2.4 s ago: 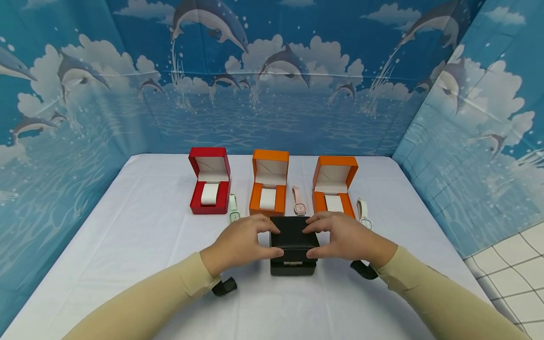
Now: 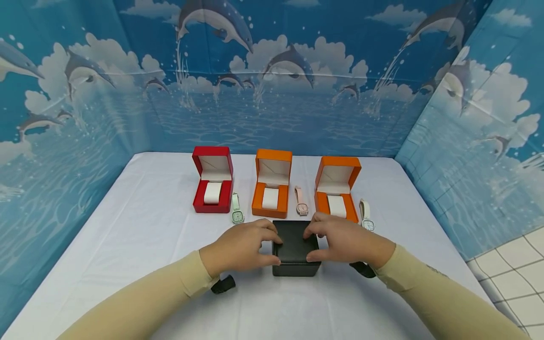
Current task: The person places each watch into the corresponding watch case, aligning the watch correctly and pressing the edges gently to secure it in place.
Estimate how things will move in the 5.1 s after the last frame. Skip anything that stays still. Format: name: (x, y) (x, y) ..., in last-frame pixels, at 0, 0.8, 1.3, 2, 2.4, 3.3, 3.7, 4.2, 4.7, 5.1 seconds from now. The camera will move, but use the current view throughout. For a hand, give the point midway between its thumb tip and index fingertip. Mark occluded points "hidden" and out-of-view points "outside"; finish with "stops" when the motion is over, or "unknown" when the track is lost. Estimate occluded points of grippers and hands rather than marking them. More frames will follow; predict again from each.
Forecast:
left hand: (289, 252) (227, 187) (216, 186) (218, 191) (218, 191) stops
right hand: (314, 251) (276, 210) (250, 210) (246, 215) (247, 215) (244, 216) (246, 216) (246, 215) (246, 212) (247, 208)

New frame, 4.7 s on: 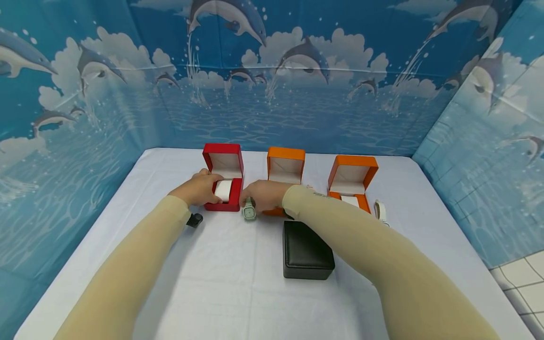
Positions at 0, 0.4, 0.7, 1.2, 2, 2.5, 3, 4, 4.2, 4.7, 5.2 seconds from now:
pale green wristwatch: (250, 212) (250, 208) (252, 205) (255, 201) (259, 198) (261, 196) (263, 197) (266, 189) (268, 188) (271, 186) (273, 185)
white watch cushion: (223, 190) (223, 191) (223, 190) (222, 187) (231, 184) (242, 183) (250, 186) (256, 186) (258, 185) (260, 184) (262, 182)
left hand: (231, 191) (231, 192) (232, 192) (230, 188) (240, 186) (251, 184) (259, 187) (266, 186) (267, 185) (270, 184) (271, 182)
right hand: (257, 212) (258, 208) (259, 205) (262, 202) (267, 198) (270, 196) (272, 197) (276, 182) (278, 182) stops

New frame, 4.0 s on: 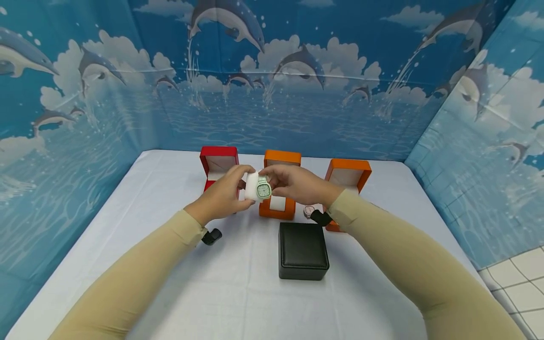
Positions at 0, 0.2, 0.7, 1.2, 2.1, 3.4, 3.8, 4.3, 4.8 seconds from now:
pale green wristwatch: (264, 190) (265, 189) (268, 187) (270, 186) (271, 183) (270, 178) (271, 179) (272, 177) (272, 174)
white watch cushion: (253, 187) (255, 186) (257, 185) (259, 184) (260, 181) (260, 177) (261, 177) (262, 175) (260, 173)
left hand: (263, 187) (264, 186) (267, 185) (268, 183) (268, 181) (268, 177) stops
right hand: (273, 183) (275, 184) (277, 184) (279, 183) (281, 179) stops

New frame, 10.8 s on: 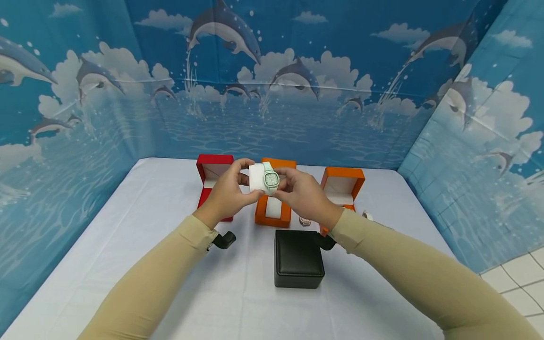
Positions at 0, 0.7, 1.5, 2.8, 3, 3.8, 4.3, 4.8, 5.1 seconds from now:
pale green wristwatch: (271, 179) (271, 180) (271, 185) (268, 190) stops
white watch cushion: (258, 178) (258, 178) (259, 182) (259, 188) stops
left hand: (267, 177) (266, 178) (269, 182) (269, 188) stops

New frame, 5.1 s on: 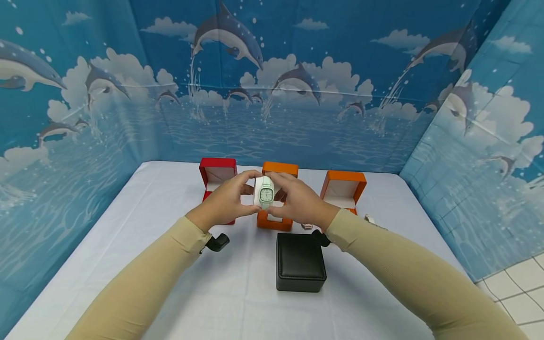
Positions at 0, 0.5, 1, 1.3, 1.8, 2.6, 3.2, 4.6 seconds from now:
pale green wristwatch: (266, 194) (266, 194) (264, 194) (264, 195) (263, 194) (262, 196) (255, 195) (218, 194)
white watch cushion: (262, 191) (262, 191) (262, 191) (262, 191) (261, 191) (261, 191) (254, 192) (218, 193)
left hand: (271, 192) (271, 192) (270, 192) (270, 192) (270, 192) (268, 194) (262, 194) (224, 194)
right hand: (273, 191) (274, 190) (273, 191) (272, 192) (270, 192) (269, 193) (264, 193) (233, 198)

